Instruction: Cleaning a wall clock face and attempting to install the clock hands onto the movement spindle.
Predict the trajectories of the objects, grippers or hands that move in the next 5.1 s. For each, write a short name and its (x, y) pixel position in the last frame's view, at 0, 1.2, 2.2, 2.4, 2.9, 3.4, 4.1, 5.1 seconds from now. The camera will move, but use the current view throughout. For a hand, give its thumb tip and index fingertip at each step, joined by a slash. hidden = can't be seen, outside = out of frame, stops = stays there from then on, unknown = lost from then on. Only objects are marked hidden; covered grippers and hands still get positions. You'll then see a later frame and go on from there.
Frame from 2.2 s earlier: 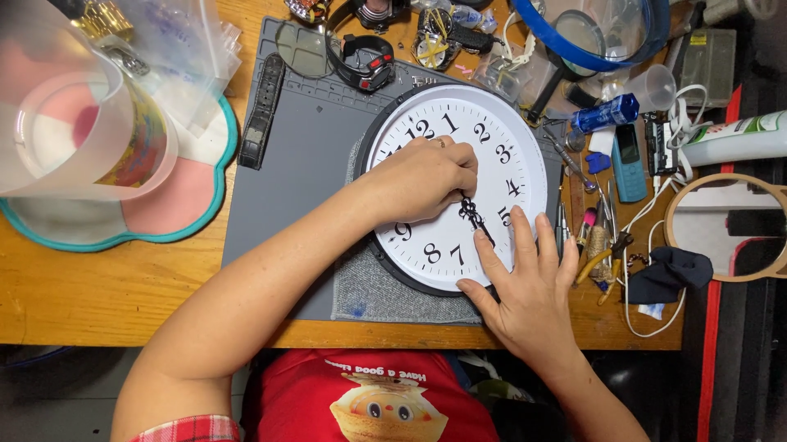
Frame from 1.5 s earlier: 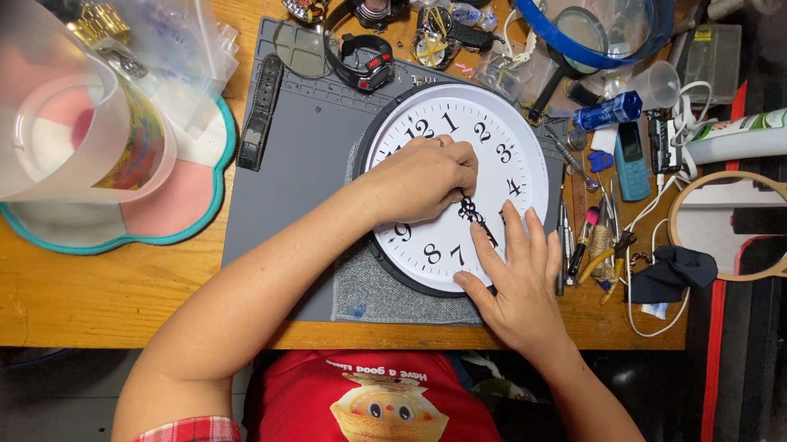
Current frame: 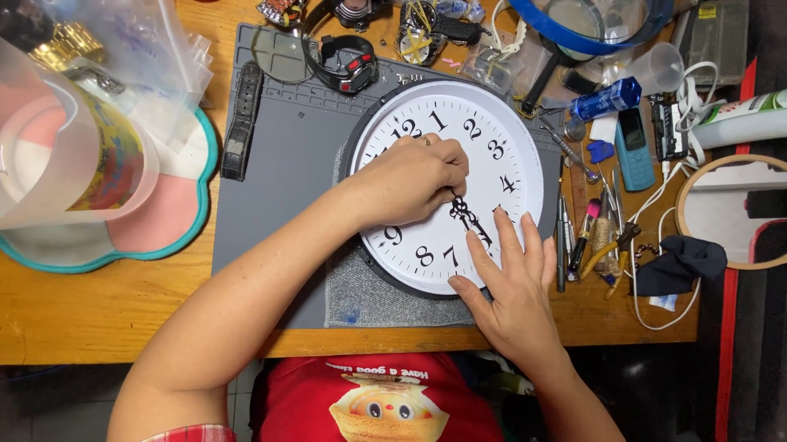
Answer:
ornate black minute hand: (471, 220) (490, 207) (488, 212) (485, 212) (483, 213) (480, 215) (474, 215) (474, 205)
left hand: (453, 193)/(458, 197) (468, 183)/(483, 184) (455, 192)/(480, 181) (453, 190)/(477, 182) (454, 189)/(476, 181) (450, 191)/(474, 182) (443, 192)/(464, 186) (457, 174)/(459, 182)
right hand: (454, 283)/(466, 234) (455, 272)/(490, 221) (482, 261)/(505, 231) (483, 262)/(499, 241) (484, 263)/(501, 252) (484, 262)/(499, 250) (476, 237)/(490, 230) (462, 195)/(470, 195)

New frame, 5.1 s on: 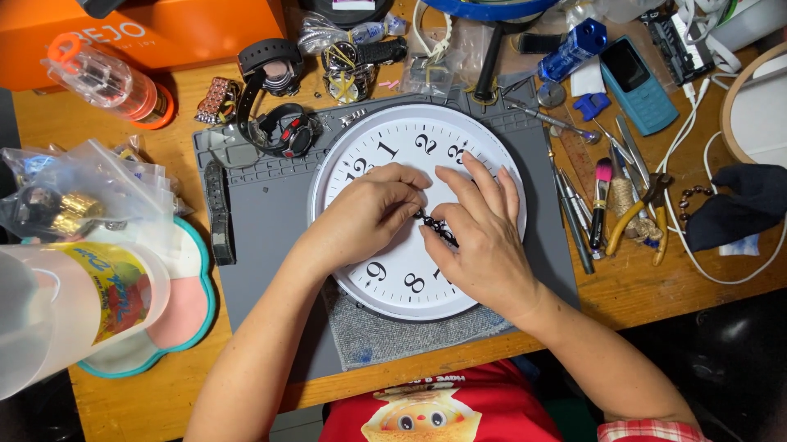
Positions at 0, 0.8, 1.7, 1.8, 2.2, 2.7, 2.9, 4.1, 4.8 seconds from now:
left hand: (416, 206)/(423, 211) (413, 206)/(423, 209) (417, 203)/(424, 209) (417, 204)/(424, 210) (419, 205)/(424, 212) (418, 203)/(425, 209) (418, 204)/(425, 210) (407, 212)/(428, 205) (407, 227)/(421, 207)
right hand: (425, 226)/(436, 222) (426, 225)/(434, 222) (425, 223)/(436, 219) (426, 223)/(437, 220) (425, 222)/(438, 219) (426, 221)/(437, 219) (425, 221)/(436, 219) (500, 258)/(478, 255) (471, 262)/(473, 259)

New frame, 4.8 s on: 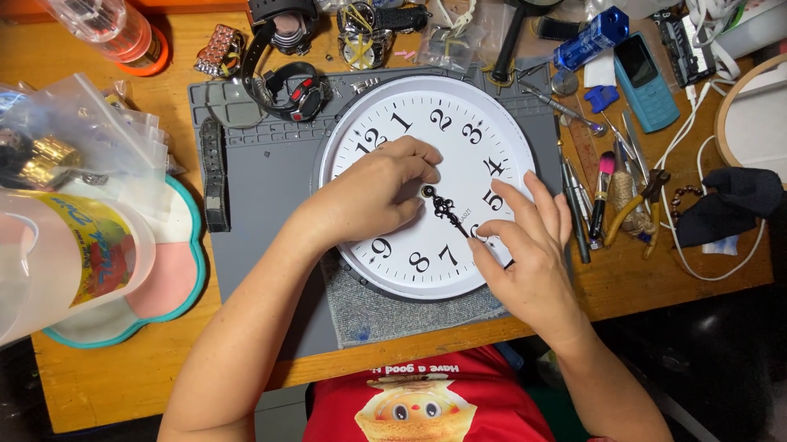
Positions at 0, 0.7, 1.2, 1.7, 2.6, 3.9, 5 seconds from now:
round white wall clock: (427, 189) (427, 189) (418, 195) (439, 204) (446, 206) stops
ornate black minute hand: (449, 214) (450, 212) (470, 242) stops
thin black second hand: hidden hidden hidden hidden (524, 139) (543, 121) (516, 61)
dark navy cleaning cloth: (730, 204) (730, 204) (730, 204) (730, 204) (730, 204) (710, 205) (466, 139)
left hand: (416, 203)/(431, 184) (417, 199)/(433, 183) (344, 176)/(323, 136) (370, 145)/(377, 113) (489, 185)/(489, 189) (506, 170)/(502, 179) (491, 109)/(491, 109)
right hand: (476, 243)/(479, 240) (469, 244)/(477, 241) (604, 172)/(609, 164) (568, 142)/(568, 144) outside/(775, 237) (773, 206)/(756, 216) (504, 126)/(494, 110)

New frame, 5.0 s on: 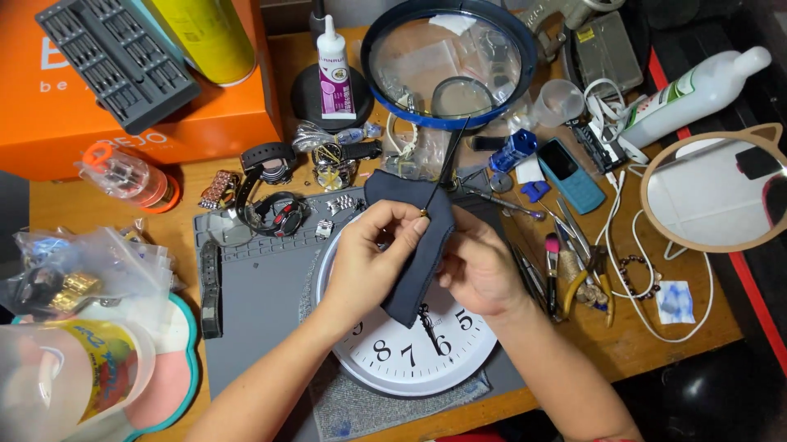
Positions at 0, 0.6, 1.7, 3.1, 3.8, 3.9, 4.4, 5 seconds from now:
thin black second hand: (437, 187) (488, 195) hidden (454, 228) (455, 251) (455, 254) (460, 268) (441, 249)
dark navy cleaning cloth: (416, 239) (449, 246) (435, 258) (449, 243) (457, 265) (479, 244) (642, 236) (642, 236)
left hand: (424, 221)/(425, 220) (437, 249)/(439, 254) (419, 248)/(419, 245) (449, 243)/(452, 240) (440, 263)/(439, 261) (441, 268)/(441, 270) (447, 246)/(441, 251) (366, 235)/(355, 218)
right hand: (441, 229)/(430, 218) (464, 217)/(463, 221) (438, 246)/(433, 245) (465, 232)/(461, 219) (464, 231)/(463, 227) (512, 218)/(508, 200) (640, 232)/(667, 218) (445, 260)/(438, 249)

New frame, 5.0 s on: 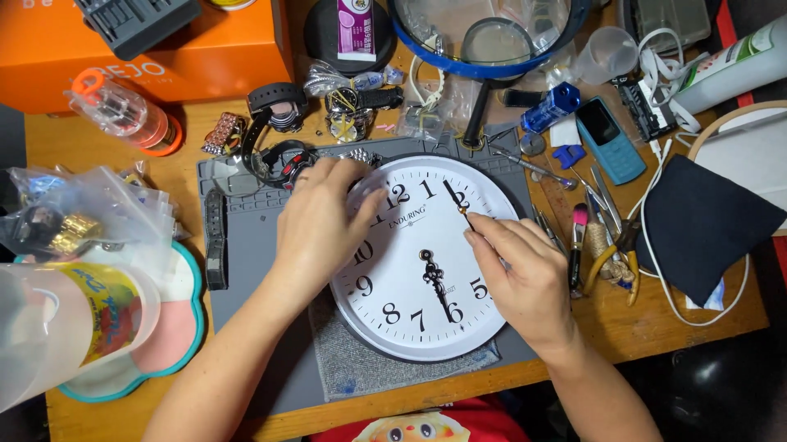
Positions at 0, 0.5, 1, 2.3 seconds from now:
round white wall clock: (425, 258) (420, 235) stops
thin black second hand: (467, 219) (449, 238) (426, 232) (420, 237)
left hand: (384, 198)/(372, 178) (352, 166)/(351, 145) (407, 206)/(409, 195) (406, 213)/(409, 205)
right hand: (471, 231)/(464, 218) (457, 251)/(447, 234) (435, 241)/(421, 221) (430, 249)/(417, 232)

